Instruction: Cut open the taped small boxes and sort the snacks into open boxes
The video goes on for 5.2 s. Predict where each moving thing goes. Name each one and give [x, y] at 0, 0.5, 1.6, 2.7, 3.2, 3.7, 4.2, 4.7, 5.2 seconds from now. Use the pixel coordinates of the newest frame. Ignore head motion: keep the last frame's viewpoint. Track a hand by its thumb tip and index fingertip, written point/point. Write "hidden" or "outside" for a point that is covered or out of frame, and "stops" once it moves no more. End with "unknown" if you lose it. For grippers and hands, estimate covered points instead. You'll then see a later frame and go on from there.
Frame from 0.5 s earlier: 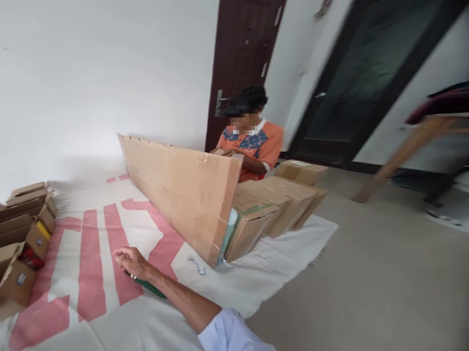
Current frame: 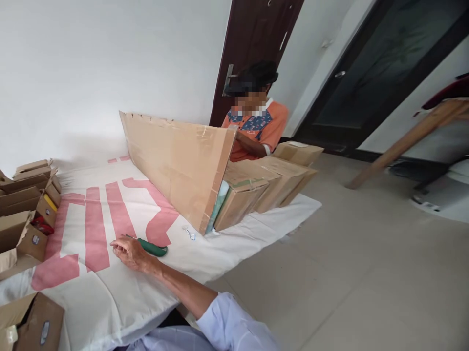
small taped cardboard box: [31, 326] outside outside [95, 279] [99, 280] [99, 279] [91, 285] [85, 299] [83, 302]
green utility knife: [150, 248] [150, 248] [150, 248] [150, 248] [150, 248] [152, 256] [136, 242] [66, 298] [57, 310]
right hand: [114, 249]/[107, 248] [119, 260]/[114, 263] [83, 307]/[79, 296] [107, 250]/[107, 253] [131, 260]/[133, 254] [151, 261]/[153, 256] [125, 240]/[133, 237] [71, 301]/[61, 304] [66, 307]/[50, 315]

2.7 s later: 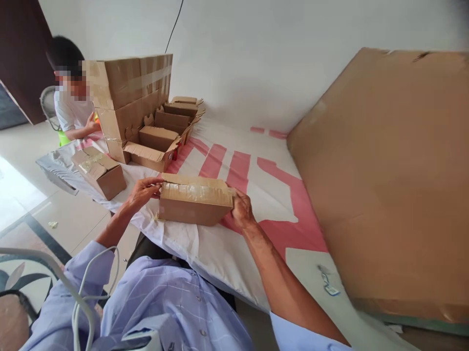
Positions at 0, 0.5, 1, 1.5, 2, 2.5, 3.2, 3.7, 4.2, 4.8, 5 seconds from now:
small taped cardboard box: [195, 199] [201, 202] [200, 201] [194, 200] [188, 204] [186, 204] [184, 203] [187, 201] [192, 202] [193, 199] [194, 197]
green utility knife: [257, 226] [257, 226] [249, 229] [279, 206] [216, 192] [205, 193] [190, 187] [198, 183] [228, 183] [267, 184] [278, 170]
left hand: [165, 187]/[165, 184] [166, 190]/[167, 187] [167, 190]/[173, 182] [166, 192]/[171, 181] [162, 202]/[169, 186] [161, 202]/[169, 185] [162, 200]/[169, 184] [160, 195]/[169, 184] [163, 193]/[171, 184] [167, 194]/[174, 176] [170, 200]/[173, 174]
right hand: [225, 189]/[218, 190] [235, 214]/[236, 211] [244, 232]/[247, 230] [271, 195]/[269, 200] [213, 197]/[197, 192] [205, 197]/[188, 192] [195, 190]/[192, 195] [204, 182]/[202, 188] unknown

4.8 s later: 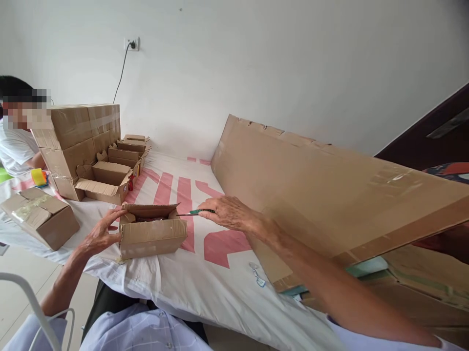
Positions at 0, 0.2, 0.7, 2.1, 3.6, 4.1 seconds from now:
green utility knife: [199, 212] [202, 201] [191, 236] hidden [199, 247] [199, 247]
left hand: [124, 233]/[130, 213] [128, 239]/[130, 211] [130, 245]/[129, 203] [123, 223]/[124, 210] [125, 232]/[122, 212] [128, 232]/[124, 214]
right hand: [199, 211]/[195, 217] [203, 202]/[196, 205] [191, 232]/[188, 231] [179, 220]/[175, 208] [159, 211]/[161, 203] [162, 212]/[163, 209]

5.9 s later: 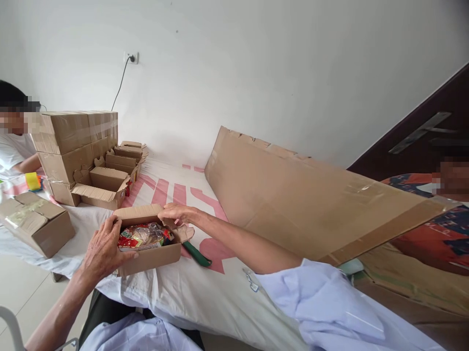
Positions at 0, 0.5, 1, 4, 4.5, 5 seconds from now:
red and clear rice cracker bag: [145, 236] [145, 236] [144, 229] [150, 204] [142, 190] [145, 187]
left hand: [133, 249]/[126, 222] [125, 254]/[126, 214] [124, 246]/[125, 211] [129, 213]/[133, 205] [130, 203]/[129, 196] [132, 204]/[131, 196]

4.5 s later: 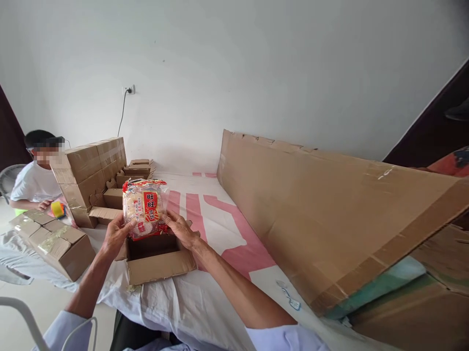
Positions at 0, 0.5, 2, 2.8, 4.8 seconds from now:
red and clear rice cracker bag: [145, 209] [147, 205] [183, 192] [207, 210] [134, 200]
open cardboard sorting box with sticker: [110, 205] [110, 205] [110, 205] [134, 191] [140, 182]
left hand: [138, 222]/[139, 215] [141, 222]/[141, 214] [125, 220]/[120, 225] [133, 196]/[134, 204] [129, 189]/[127, 191]
right hand: [161, 214]/[157, 215] [161, 210]/[156, 210] [193, 198]/[192, 197] [215, 217]/[213, 218] [199, 229]/[196, 225]

